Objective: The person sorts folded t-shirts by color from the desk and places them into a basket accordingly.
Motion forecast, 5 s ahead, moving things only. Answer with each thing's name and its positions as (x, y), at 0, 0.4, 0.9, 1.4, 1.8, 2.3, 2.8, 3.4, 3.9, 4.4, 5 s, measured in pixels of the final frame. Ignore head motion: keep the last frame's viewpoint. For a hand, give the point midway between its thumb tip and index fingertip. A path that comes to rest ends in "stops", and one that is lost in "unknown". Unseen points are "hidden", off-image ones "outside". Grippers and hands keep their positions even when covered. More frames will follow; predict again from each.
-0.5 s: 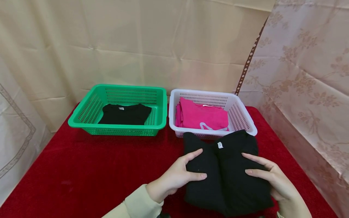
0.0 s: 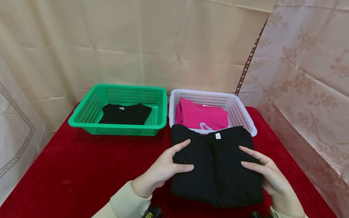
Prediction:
folded black t-shirt with white tag: (216, 167) (210, 163) (197, 157) (187, 149) (177, 146) (166, 141) (160, 136) (155, 130) (151, 122) (145, 112) (140, 100)
left hand: (193, 152) (184, 148) (171, 141) (160, 137) (148, 133) (140, 129) (134, 125) (130, 120) (125, 112) (118, 101) (112, 88)
right hand: (243, 154) (240, 150) (231, 143) (220, 135) (211, 132) (200, 127) (195, 123) (189, 117) (185, 111) (177, 101) (172, 88)

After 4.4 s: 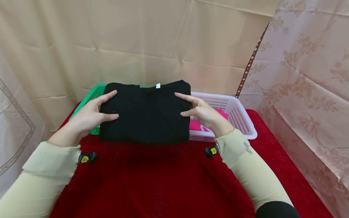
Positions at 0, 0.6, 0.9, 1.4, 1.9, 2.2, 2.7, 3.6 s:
folded black t-shirt with white tag: (146, 114) (141, 101) (138, 100) (134, 101) (134, 102) (133, 101) (129, 98) hidden
left hand: (120, 102) (114, 89) (112, 89) (109, 89) (108, 92) (106, 91) (101, 88) unknown
right hand: (179, 103) (174, 89) (171, 87) (165, 89) (165, 91) (164, 90) (159, 87) unknown

